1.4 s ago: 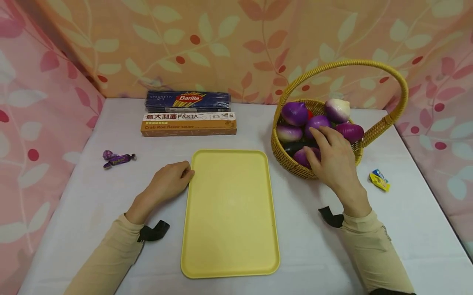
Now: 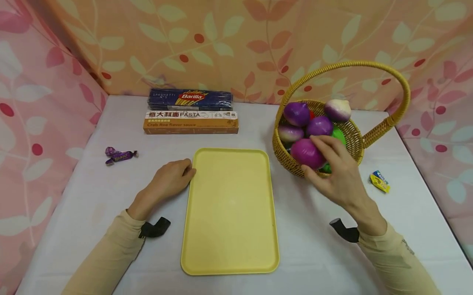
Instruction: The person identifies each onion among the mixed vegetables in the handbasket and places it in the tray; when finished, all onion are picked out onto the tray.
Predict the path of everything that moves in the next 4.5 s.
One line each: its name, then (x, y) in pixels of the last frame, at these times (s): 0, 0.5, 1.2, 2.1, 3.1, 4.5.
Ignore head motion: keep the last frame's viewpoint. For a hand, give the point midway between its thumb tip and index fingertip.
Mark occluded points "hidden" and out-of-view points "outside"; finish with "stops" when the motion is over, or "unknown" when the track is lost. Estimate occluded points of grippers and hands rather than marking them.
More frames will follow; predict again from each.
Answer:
magenta onion: (307, 153) (249, 231) (238, 234) (240, 256) stops
white and purple onion: (338, 110) (338, 110) (338, 110) (338, 110) (336, 108) (253, 217)
right hand: (305, 153) (246, 237) (240, 241) (240, 245) (334, 97) (253, 227)

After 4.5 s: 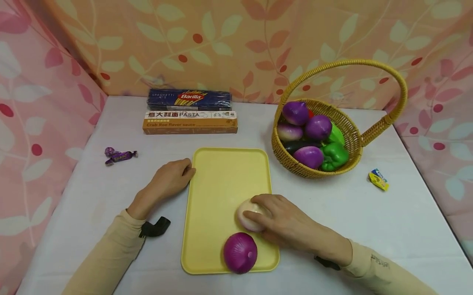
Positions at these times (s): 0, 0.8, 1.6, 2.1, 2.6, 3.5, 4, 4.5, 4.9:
dark purple onion: (296, 112) (296, 112) (296, 112) (295, 112) (301, 115) (258, 185) stops
right hand: (253, 226) (251, 227) (273, 169) (291, 109) (296, 113) (257, 192) (255, 195) (255, 197) (270, 179)

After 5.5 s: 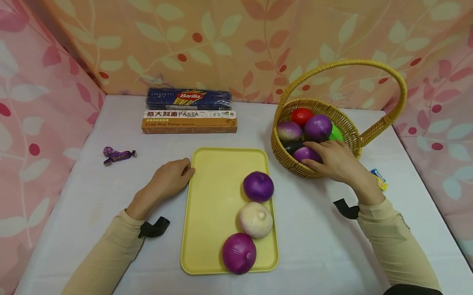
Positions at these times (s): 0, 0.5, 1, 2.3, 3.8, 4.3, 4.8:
purple onion: (306, 156) (304, 147) (268, 154) (254, 159) stops
purple onion: (319, 128) (319, 128) (319, 128) (319, 128) (317, 128) (309, 128) (227, 193)
right hand: (303, 154) (303, 145) (262, 152) (249, 156) (316, 126) (306, 128) (226, 197)

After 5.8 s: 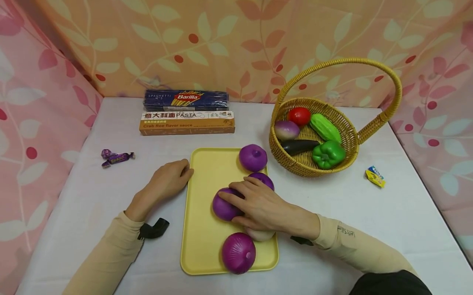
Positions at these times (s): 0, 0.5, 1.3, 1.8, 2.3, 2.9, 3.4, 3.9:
white and purple onion: (286, 129) (286, 129) (286, 129) (285, 129) (272, 133) (235, 159) (228, 170) (227, 174)
right hand: (225, 209) (225, 210) (289, 120) (287, 125) (273, 132) (231, 159) (225, 176) (228, 179)

